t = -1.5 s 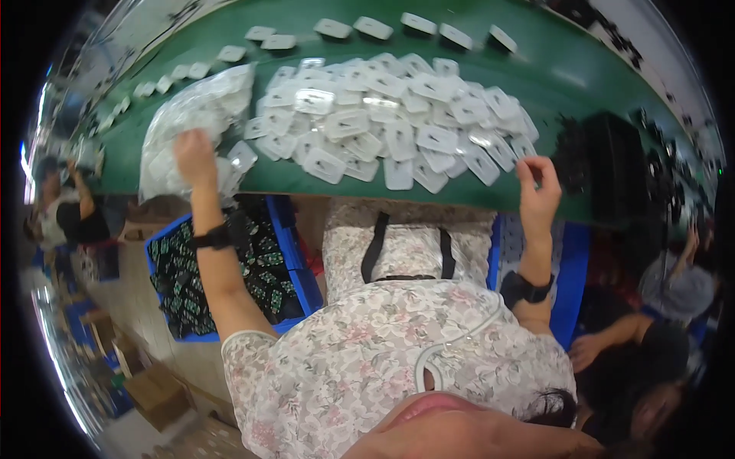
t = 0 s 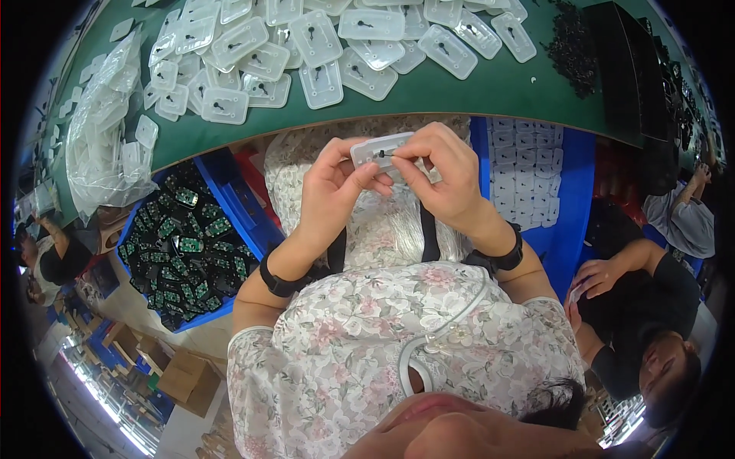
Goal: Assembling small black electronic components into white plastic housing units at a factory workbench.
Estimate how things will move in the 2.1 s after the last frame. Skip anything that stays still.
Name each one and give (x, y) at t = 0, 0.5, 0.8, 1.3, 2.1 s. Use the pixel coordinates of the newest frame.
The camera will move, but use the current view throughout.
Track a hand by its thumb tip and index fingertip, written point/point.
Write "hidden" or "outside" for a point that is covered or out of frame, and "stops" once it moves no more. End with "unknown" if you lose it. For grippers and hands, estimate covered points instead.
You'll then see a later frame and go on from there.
white plastic housing: (380, 153) (376, 153) (376, 157) (372, 163) (381, 172)
small black component: (384, 153) (371, 167) (372, 169) (369, 175) hidden
left hand: (371, 162)/(371, 141) (370, 175)/(369, 165) (372, 178)/(369, 169) (370, 183)/(366, 172) (371, 187)/(370, 182)
right hand: (400, 158)/(406, 152) (386, 173)/(392, 165) (382, 175)/(389, 168) (382, 178)/(386, 172) (388, 184)/(390, 165)

